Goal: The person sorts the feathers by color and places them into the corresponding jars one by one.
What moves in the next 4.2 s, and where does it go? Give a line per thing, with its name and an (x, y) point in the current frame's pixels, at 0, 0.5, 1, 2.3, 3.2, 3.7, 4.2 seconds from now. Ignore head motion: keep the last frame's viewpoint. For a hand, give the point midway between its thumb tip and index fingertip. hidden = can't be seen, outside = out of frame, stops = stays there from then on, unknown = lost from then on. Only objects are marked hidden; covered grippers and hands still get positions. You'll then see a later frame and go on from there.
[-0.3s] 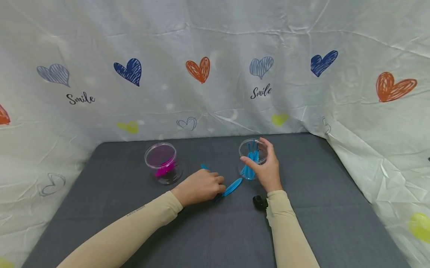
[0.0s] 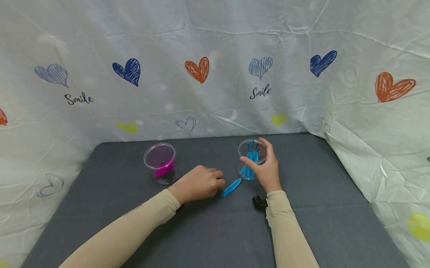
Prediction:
blue feather: (208, 164) (215, 157) (223, 146) (254, 150) (253, 155) hidden hidden
left hand: (204, 183) (209, 159) (215, 135) (239, 135) (238, 144) (228, 148) (211, 171)

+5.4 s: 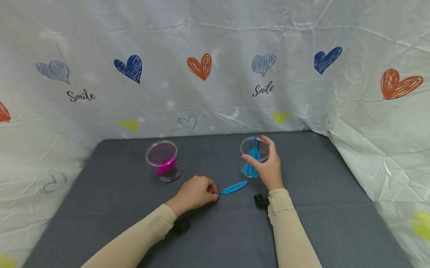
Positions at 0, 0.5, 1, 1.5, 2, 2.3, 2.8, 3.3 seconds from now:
blue feather: (234, 188) (235, 195) (229, 174) (237, 146) (247, 144) (248, 150) (249, 156) (248, 157)
left hand: (204, 194) (202, 195) (198, 180) (202, 151) (216, 143) (221, 144) (227, 149) (231, 150)

